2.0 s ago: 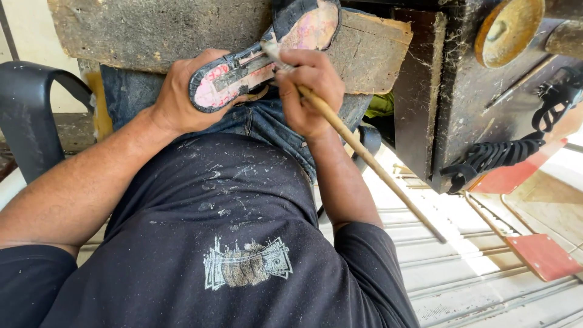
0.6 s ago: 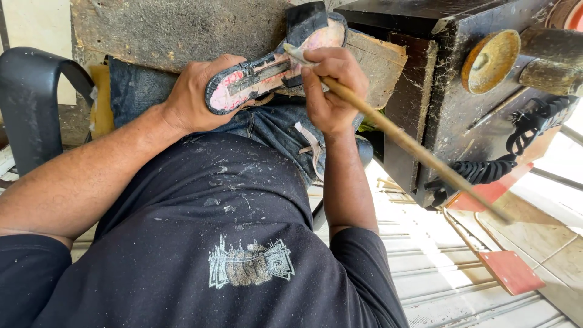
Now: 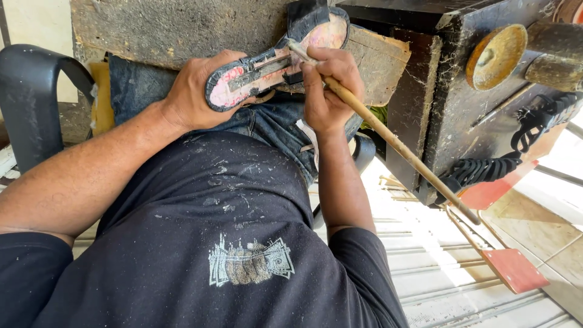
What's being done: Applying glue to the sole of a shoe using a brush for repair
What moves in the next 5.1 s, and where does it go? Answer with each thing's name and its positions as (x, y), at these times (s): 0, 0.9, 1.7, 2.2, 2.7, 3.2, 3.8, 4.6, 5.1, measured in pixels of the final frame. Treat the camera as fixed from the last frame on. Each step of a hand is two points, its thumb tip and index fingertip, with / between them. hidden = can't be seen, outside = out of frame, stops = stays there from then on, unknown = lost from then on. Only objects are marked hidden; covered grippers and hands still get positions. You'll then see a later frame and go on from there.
long wooden-handled glue brush: (383, 130) (384, 135) (376, 129) (387, 137) (407, 117) outside outside (403, 106) (415, 98)
left hand: (255, 100)/(248, 61) (260, 101)/(251, 67) (259, 98)/(250, 65) (257, 98)/(249, 67) (259, 101)/(250, 67) (246, 105)/(240, 63) (240, 99)/(232, 60) (252, 100)/(248, 66) (249, 99)/(247, 65)
right hand: (308, 64)/(315, 71) (283, 84)/(294, 91) (286, 85)/(295, 93) (300, 70)/(310, 77) (312, 66)/(316, 74) (508, 86)/(526, 88) (534, 67)/(536, 76) (333, 60)/(342, 62) (351, 40)/(360, 44)

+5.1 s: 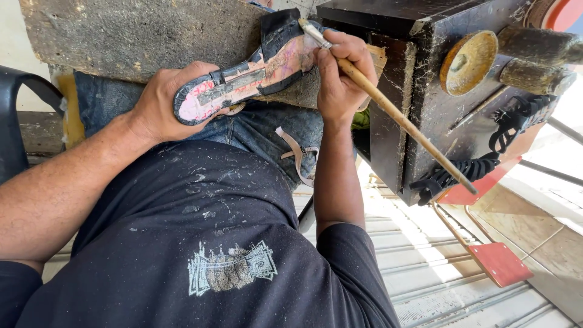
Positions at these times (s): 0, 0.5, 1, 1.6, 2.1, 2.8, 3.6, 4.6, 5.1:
black sandal with exposed pink sole: (248, 77) (249, 77) (249, 78) (247, 80) (249, 78) (250, 78) (248, 80) (255, 79) (232, 64)
long wooden-handled glue brush: (387, 107) (422, 103) (427, 87) (432, 85) (401, 94) (410, 91) (410, 66) (401, 152) (565, 133)
left hand: (223, 110)/(218, 76) (225, 112)/(219, 78) (224, 113)/(219, 76) (221, 111)/(218, 77) (221, 111)/(219, 78) (228, 109)/(222, 81) (229, 108)/(222, 82) (227, 112)/(224, 79) (216, 94)/(188, 55)
right hand: (322, 49)/(330, 53) (333, 42)/(340, 44) (339, 39)/(345, 42) (343, 40)/(349, 41) (317, 50)/(323, 56) (287, 71)/(291, 76) (284, 64)/(288, 72) (361, 75)/(367, 86) (478, 83)/(485, 85)

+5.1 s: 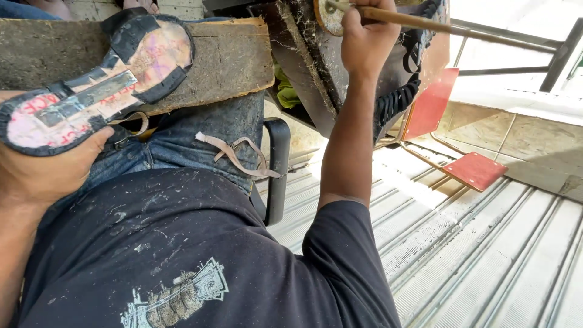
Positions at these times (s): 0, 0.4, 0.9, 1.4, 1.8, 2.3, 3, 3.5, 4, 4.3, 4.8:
black sandal with exposed pink sole: (105, 91) (107, 91) (122, 110) (127, 129) (130, 129) (129, 127) (128, 195) (137, 187) (133, 182) (136, 182) (145, 178)
long wooden-handled glue brush: (442, 27) (434, 25) (293, 141) (242, 176) (240, 143) (230, 149) (299, 264) (312, 199) (286, 184) (301, 193) (296, 212)
left hand: (104, 127)/(48, 101) (113, 136)/(74, 118) (125, 150)/(99, 135) (118, 165)/(105, 154) (110, 163)/(101, 153) (118, 158)/(101, 143) (97, 191)/(117, 157) (108, 187)/(134, 170) (110, 179)/(127, 157) (113, 183)/(139, 149) (116, 174)/(149, 147)
right hand: (352, 12)/(356, 11) outside (268, 116)/(261, 109) (120, 170)/(131, 167) (115, 157)/(131, 155) (115, 165)/(132, 162) (153, 233)/(170, 223) (162, 171)/(176, 186) (166, 182)/(178, 196) (172, 176)/(187, 181) (142, 180)/(164, 192)

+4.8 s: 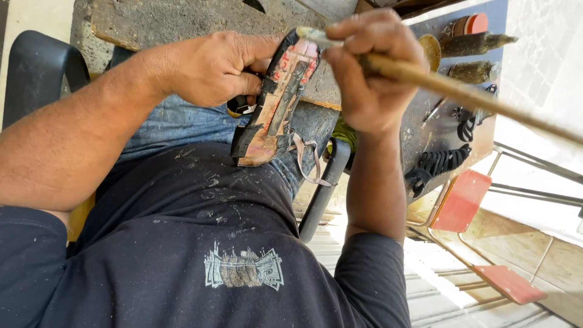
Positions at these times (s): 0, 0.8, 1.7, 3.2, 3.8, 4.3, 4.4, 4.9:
black sandal with exposed pink sole: (276, 100) (257, 81) (271, 25) (311, 47) (309, 41) stops
long wooden-handled glue brush: (440, 85) (511, 117) (495, 95) (519, 15) (511, 38) (482, 43) (492, 37) (492, 35)
left hand: (260, 90)/(295, 76) (251, 81)/(267, 67) (270, 15)/outside (303, 31)/(341, 9) (301, 25)/(341, 7) (297, 28)/outside (296, 27)/outside (293, 28)/(342, 11)
right hand: (336, 45)/(353, 50) (452, 79)/(454, 82) (443, 68)/(444, 73) outside outside outside outside outside/(369, 5)

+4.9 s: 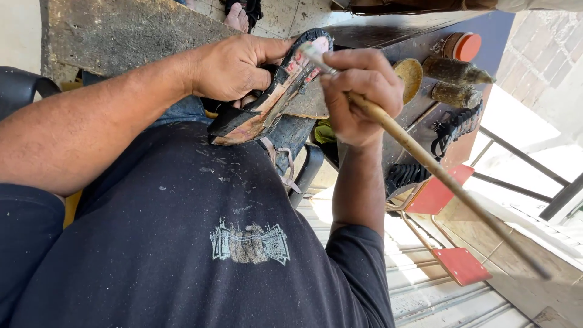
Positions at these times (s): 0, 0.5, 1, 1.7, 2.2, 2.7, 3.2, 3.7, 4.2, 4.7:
black sandal with exposed pink sole: (276, 94) (275, 98) (275, 97) (272, 98) (266, 90) (273, 101) (244, 77) (217, 62) (253, 84) (275, 112)
long wooden-handled glue brush: (421, 155) (423, 164) (438, 159) (457, 111) (447, 106) (429, 81) (501, 159) (486, 125) (468, 150) (416, 140)
left hand: (261, 83)/(312, 67) (262, 83)/(312, 72) (256, 89)/(309, 46) (259, 86)/(302, 48) (265, 87)/(302, 62) (272, 79)/(310, 54) (230, 66)/(252, 57) (213, 59)/(218, 43) (245, 69)/(254, 61) (272, 104)/(291, 92)
right hand: (322, 80)/(324, 96) (323, 75)/(328, 83) (348, 70)/(356, 78) (358, 66)/(373, 70) (356, 78)/(369, 79) (345, 52)/(363, 53) (436, 99)/(442, 106) (417, 88)/(418, 92) (449, 114)/(445, 115) (322, 112)/(344, 110)

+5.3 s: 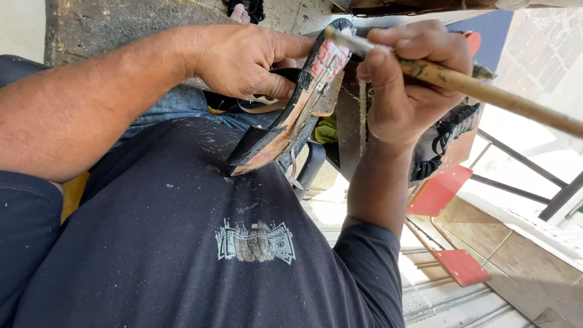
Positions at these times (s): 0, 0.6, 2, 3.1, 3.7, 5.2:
black sandal with exposed pink sole: (296, 105) (294, 108) (288, 105) (277, 100) (286, 111) (260, 98)
long wooden-handled glue brush: (455, 82) (461, 80) (421, 160) (445, 138) (467, 129) (343, 123)
left hand: (291, 98)/(329, 73) (289, 97)/(334, 59) (293, 98)/(324, 72) (273, 101)/(304, 79) (283, 106)/(311, 87) unknown
right hand: (367, 57)/(393, 65) (383, 47)/(405, 51) (331, 101)/(335, 111) (364, 102)/(373, 104) (395, 83)/(399, 93) (293, 151)/(299, 144)

